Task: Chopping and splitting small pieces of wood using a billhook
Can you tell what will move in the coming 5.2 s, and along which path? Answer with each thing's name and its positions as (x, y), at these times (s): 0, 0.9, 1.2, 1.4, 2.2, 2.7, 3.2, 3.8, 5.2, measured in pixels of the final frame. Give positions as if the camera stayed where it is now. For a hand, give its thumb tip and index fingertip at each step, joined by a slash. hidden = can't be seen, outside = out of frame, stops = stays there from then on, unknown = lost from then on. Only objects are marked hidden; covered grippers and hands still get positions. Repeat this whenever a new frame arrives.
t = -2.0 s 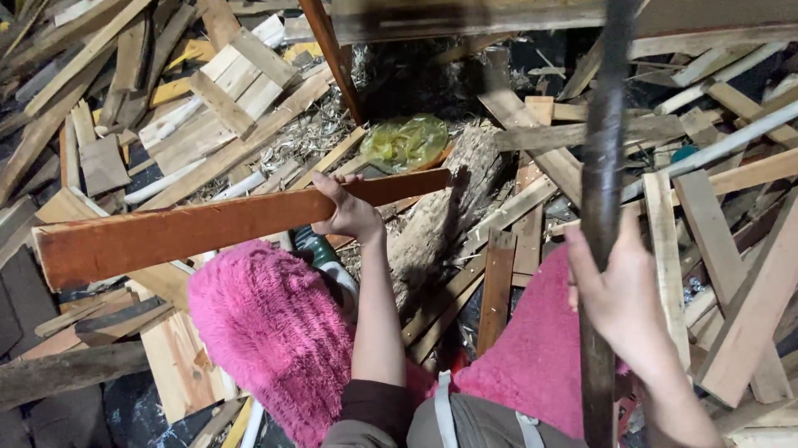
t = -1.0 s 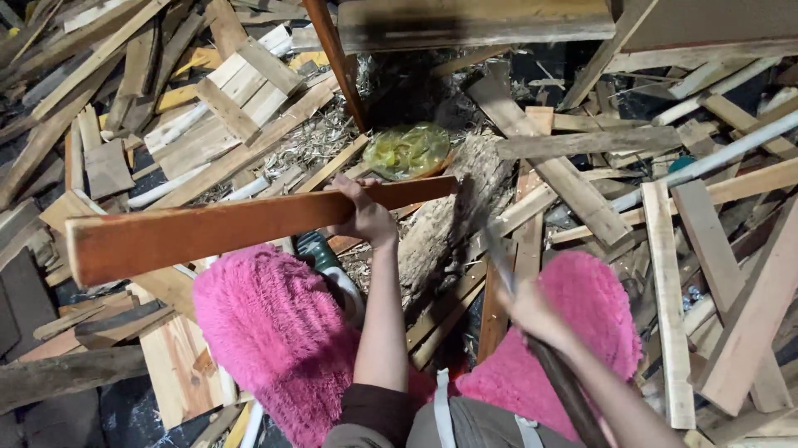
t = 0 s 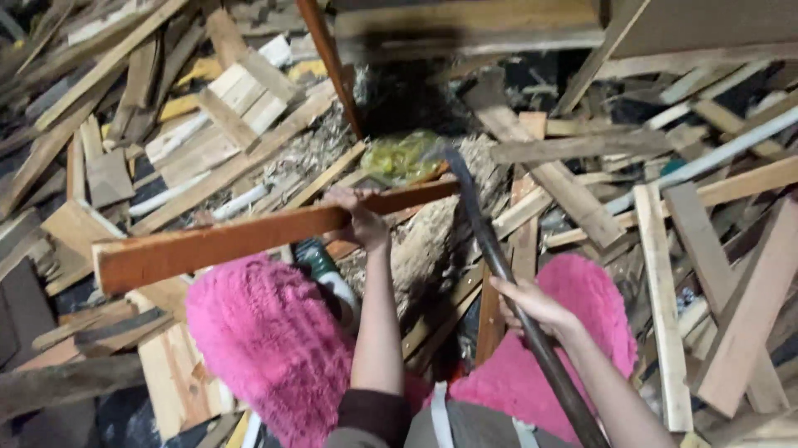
long reddish-brown wooden plank: (305, 223) (294, 220) (303, 224) (299, 226) (292, 209) (285, 213) (299, 228) (301, 223) (294, 214)
long-handled billhook: (505, 276) (492, 279) (493, 262) (545, 210) (498, 272) (553, 206) (496, 269) (499, 258) (604, 183)
left hand: (332, 184)/(339, 196) (340, 170)/(350, 189) (332, 192)/(343, 202) (342, 189)/(351, 205) (304, 188)/(299, 166) (301, 218)/(329, 174) (312, 237)/(349, 180) (314, 228)/(355, 185) (302, 218)/(348, 188)
right hand: (494, 277)/(498, 291) (480, 286)/(491, 282) (490, 277)/(492, 285) (528, 237)/(535, 242) (496, 292)/(500, 297) (534, 249)/(548, 244) (492, 279)/(497, 293) (491, 280)/(504, 287) (564, 225)/(589, 218)

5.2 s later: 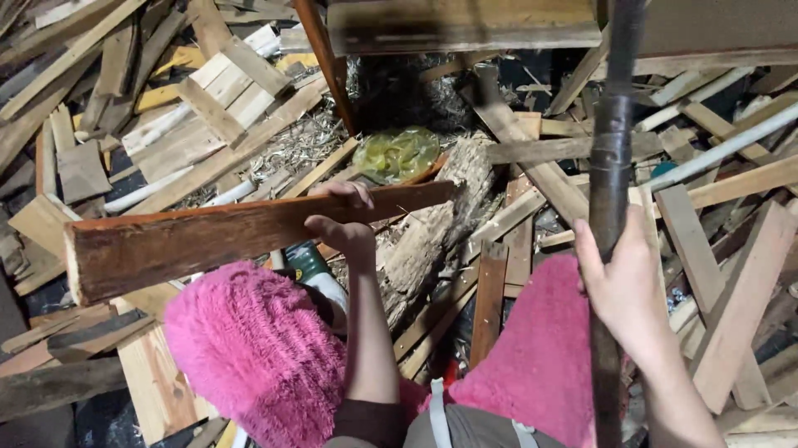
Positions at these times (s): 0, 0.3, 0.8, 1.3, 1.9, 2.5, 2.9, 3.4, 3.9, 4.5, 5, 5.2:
long reddish-brown wooden plank: (293, 221) (307, 227) (290, 213) (291, 220) (301, 222) (288, 196) (283, 199) (297, 233) (312, 222) (304, 222) (298, 229) (314, 230)
long-handled billhook: (608, 187) (513, 284) (602, 207) (505, 279) (506, 267) (500, 273) (491, 270) (559, 207) (544, 228) (497, 263) (593, 189) (504, 264)
left hand: (302, 225)/(348, 193) (300, 219)/(349, 189) (285, 218)/(324, 185) (292, 219)/(326, 183) (305, 209)/(330, 187) (283, 209)/(284, 169) (291, 177)/(304, 161) (318, 214)/(347, 205) (316, 202)/(354, 203) (317, 204)/(349, 211) (311, 205)/(345, 201) (311, 206)/(350, 210)
right hand: (568, 229)/(592, 221) (512, 305)/(519, 305) (567, 240)/(584, 226) (503, 286)/(513, 296) (499, 284)/(514, 282) (499, 285)/(493, 301) (489, 297)/(488, 285) (539, 253)/(552, 225) (535, 250)/(536, 249) (492, 276)/(497, 294) (558, 201)/(566, 186) (496, 275)/(502, 283)

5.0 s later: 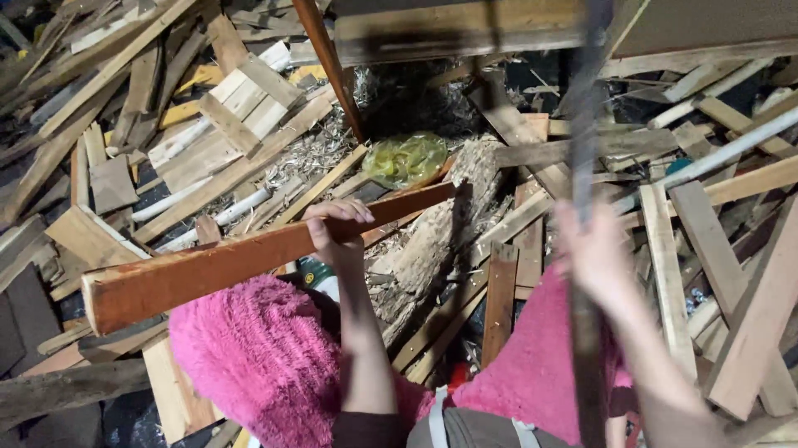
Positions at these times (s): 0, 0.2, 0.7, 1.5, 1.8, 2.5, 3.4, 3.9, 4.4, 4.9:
long reddish-brown wooden plank: (299, 240) (315, 242) (285, 223) (301, 236) (302, 236) (292, 236) (296, 238) (300, 241) (297, 241) (306, 236)
long-handled billhook: (582, 199) (503, 274) (501, 267) (538, 237) (564, 204) (510, 246) (553, 231) (500, 274) (553, 220) (567, 225)
left hand: (312, 217)/(343, 214) (312, 218)/(349, 222) (264, 226)/(283, 204) (281, 206)/(305, 209) (286, 209)/(312, 212) (279, 206)/(306, 209) (311, 206)/(329, 209) (293, 210)/(321, 213) (290, 206)/(317, 209) (310, 211)/(334, 215)
right hand: (548, 212)/(557, 197) (495, 286)/(501, 293) (494, 279)/(503, 294) (528, 261)/(544, 251) (533, 236)/(548, 231) (498, 267)/(511, 240) (540, 264)/(545, 267) (500, 285)/(505, 305) (531, 253)/(540, 277) (552, 246)/(564, 261)

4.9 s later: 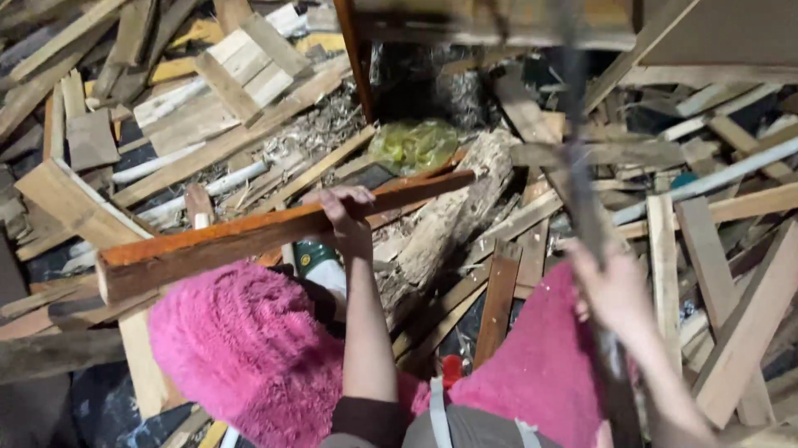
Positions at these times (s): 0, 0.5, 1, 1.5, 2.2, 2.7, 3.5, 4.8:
long reddish-brown wooden plank: (314, 218) (318, 202) (299, 216) (293, 217) (285, 209) (272, 219) (297, 214) (273, 182)
long-handled billhook: (587, 224) (519, 255) (609, 221) (506, 288) (592, 223) (530, 262) (518, 254) (653, 296)
left hand: (321, 191)/(345, 197) (342, 192)/(351, 188) (286, 189)/(287, 194) (271, 187)/(283, 194) (244, 208)/(257, 176) (265, 216)/(292, 186) (289, 215)/(321, 186) (347, 171)/(351, 176)
right hand: (571, 244)/(579, 260) (514, 284)/(519, 306) (575, 248)/(589, 266) (501, 301)/(509, 314) (564, 270)/(570, 270) (525, 296)/(538, 285) (520, 283)/(512, 281) (641, 327)/(659, 323)

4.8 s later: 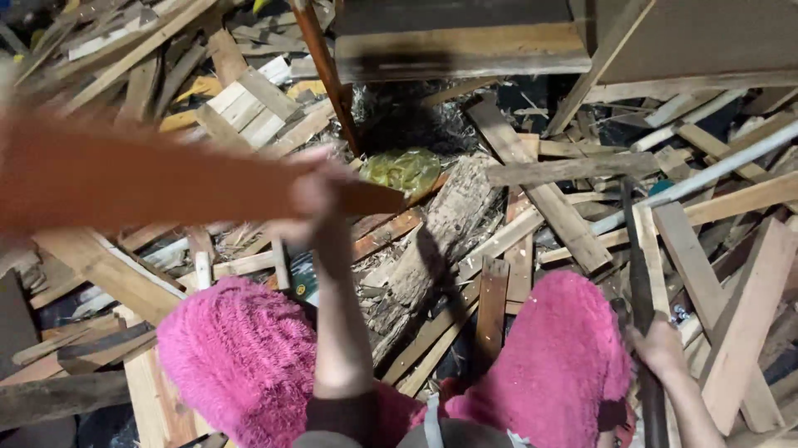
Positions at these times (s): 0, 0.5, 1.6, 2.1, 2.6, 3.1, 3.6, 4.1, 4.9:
long reddish-brown wooden plank: (262, 189) (544, 305) (534, 205) (509, 282) (734, 376) (560, 237) (504, 280) (475, 266) (437, 146)
long-handled billhook: (642, 299) (614, 281) stops
left hand: (328, 178)/(333, 183) (579, 324)/(578, 317) (597, 288)/(592, 284) (523, 290)/(519, 283) (310, 214)/(309, 204) (313, 212)/(304, 203) (394, 185)/(416, 188) (355, 213)/(355, 181) (438, 213)/(384, 181)
right hand: (632, 330)/(650, 326) (627, 364)/(637, 322) (572, 396)/(612, 391) (569, 429)/(553, 390) (724, 344)/(751, 344) (638, 383)/(667, 364) (618, 417)/(643, 381) (627, 380)/(640, 337) (449, 342)/(441, 324)

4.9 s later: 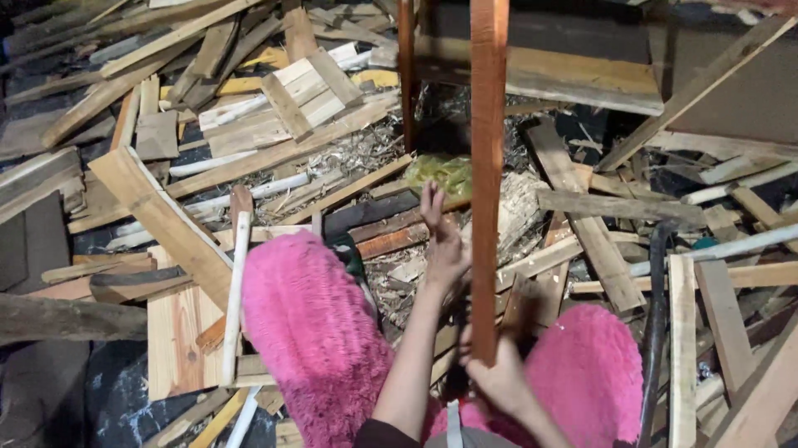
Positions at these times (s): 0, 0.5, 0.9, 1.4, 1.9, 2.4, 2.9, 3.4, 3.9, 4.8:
long reddish-brown wooden plank: (487, 162) (477, 247) (339, 125) (405, 121) (428, 128) (362, 137) (327, 182) (334, 187) (335, 192) (330, 187)
long-handled billhook: (655, 330) (655, 330) (633, 316) (643, 331) (745, 323) (550, 320) (512, 288) (516, 291) (607, 248) (520, 291)
left hand: (485, 227)/(438, 189) (482, 240)/(501, 224) (395, 130)/(401, 146) (438, 119)/(446, 125) (463, 121)/(475, 121) (391, 156)/(438, 139) (342, 191)/(395, 166) (359, 180)/(373, 167) (329, 191)/(368, 183) (333, 172)/(346, 178)
right hand: (473, 358)/(467, 338) (538, 308)/(514, 303) (617, 385)/(626, 395) (634, 388)/(638, 399) (712, 430)/(659, 413) (538, 347)/(544, 332) (505, 323)/(515, 281) (499, 314)/(517, 278) (575, 287)/(576, 288) (514, 319)/(512, 330)

